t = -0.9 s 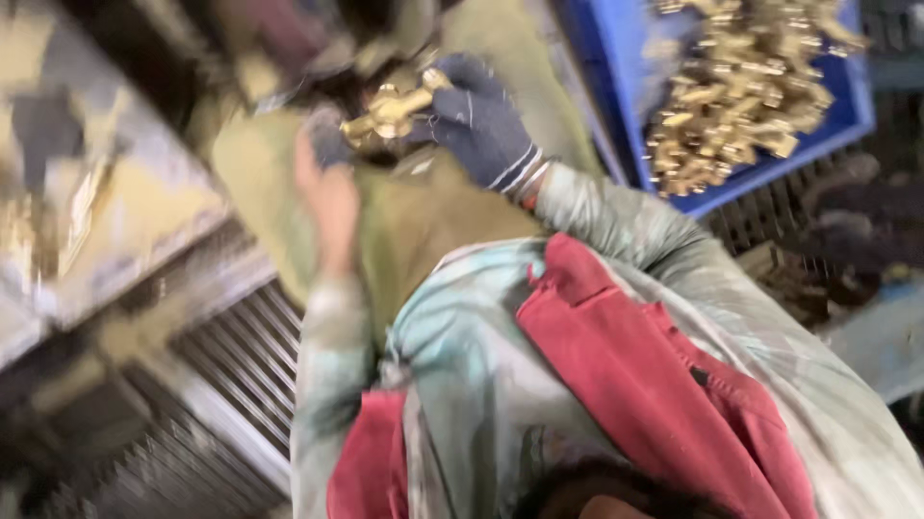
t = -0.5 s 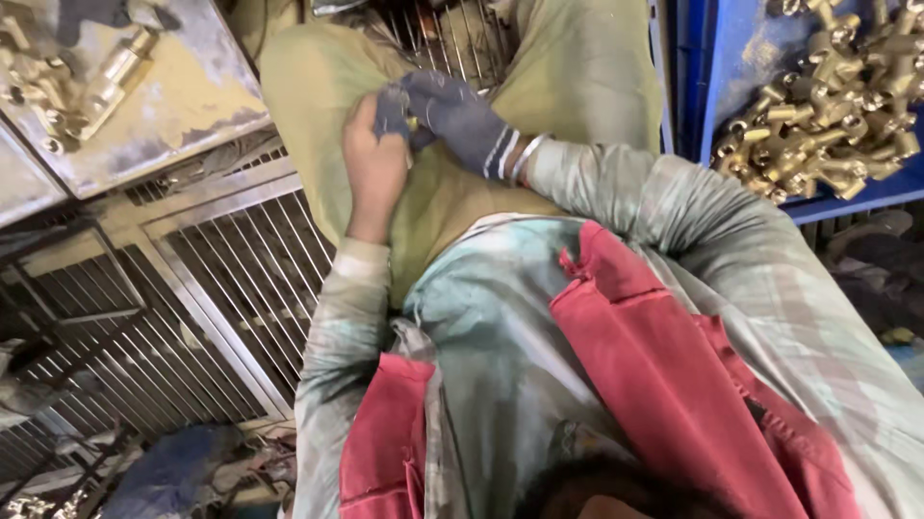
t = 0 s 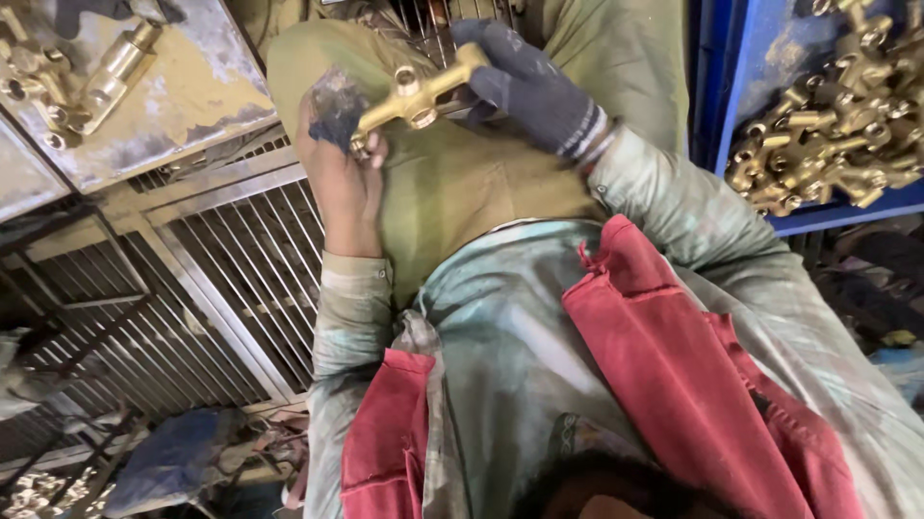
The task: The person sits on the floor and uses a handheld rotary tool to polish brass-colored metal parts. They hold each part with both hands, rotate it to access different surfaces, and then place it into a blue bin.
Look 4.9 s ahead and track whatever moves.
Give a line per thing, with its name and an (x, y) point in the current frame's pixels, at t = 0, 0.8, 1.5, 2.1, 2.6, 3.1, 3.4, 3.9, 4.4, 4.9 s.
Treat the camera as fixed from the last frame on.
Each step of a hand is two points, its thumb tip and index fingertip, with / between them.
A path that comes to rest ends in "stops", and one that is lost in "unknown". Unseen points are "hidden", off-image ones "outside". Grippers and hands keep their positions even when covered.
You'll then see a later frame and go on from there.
brass cross-shaped valve body: (414, 98) (493, 122) (442, 91) (436, 86) (466, 151) (407, 74) (408, 81) (421, 77) (445, 54) (446, 49)
left hand: (343, 106)/(337, 76) (424, 138)/(428, 107) (398, 106)/(402, 87) (406, 101)/(410, 82) (410, 168)/(427, 148) (337, 66)/(354, 60) (345, 83)/(357, 74) (398, 112)/(372, 91) (384, 79)/(385, 65) (445, 7)/(472, 5)
right hand: (479, 78)/(465, 40) (494, 152)/(487, 100) (467, 95)/(464, 84) (464, 96)/(467, 89) (485, 172)/(486, 118) (463, 58)/(461, 76) (471, 51)/(469, 70) (447, 36)/(432, 59) (494, 35)/(489, 60) (436, 75)/(444, 59)

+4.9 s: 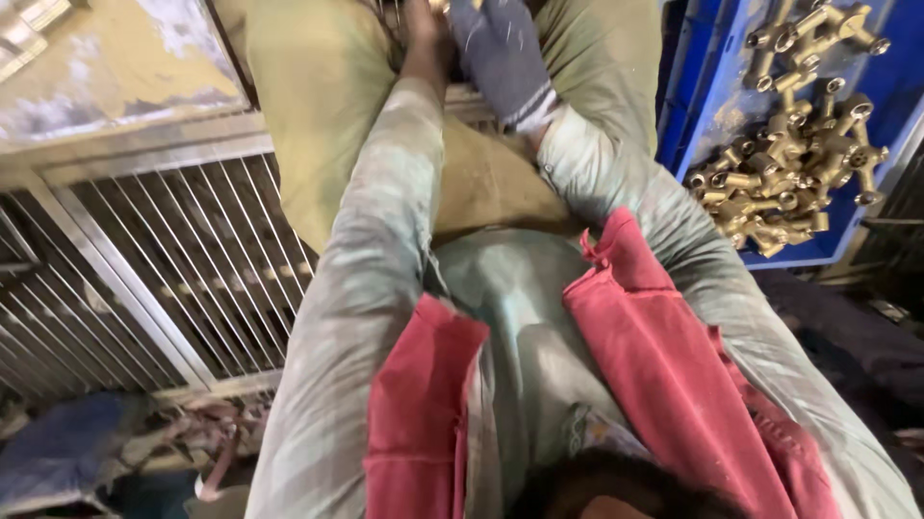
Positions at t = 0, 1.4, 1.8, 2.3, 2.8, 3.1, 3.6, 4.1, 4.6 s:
brass cross-shaped valve body: (440, 4) (389, 7) (461, 1) (442, 3) (436, 22) (417, 9) (409, 24) outside (492, 5)
left hand: outside outside (379, 7)/outside (366, 6)/outside (361, 13)/(372, 6) outside (363, 30)/outside outside outside
right hand: (451, 11)/outside outside/(452, 2) outside outside/(476, 19) unknown

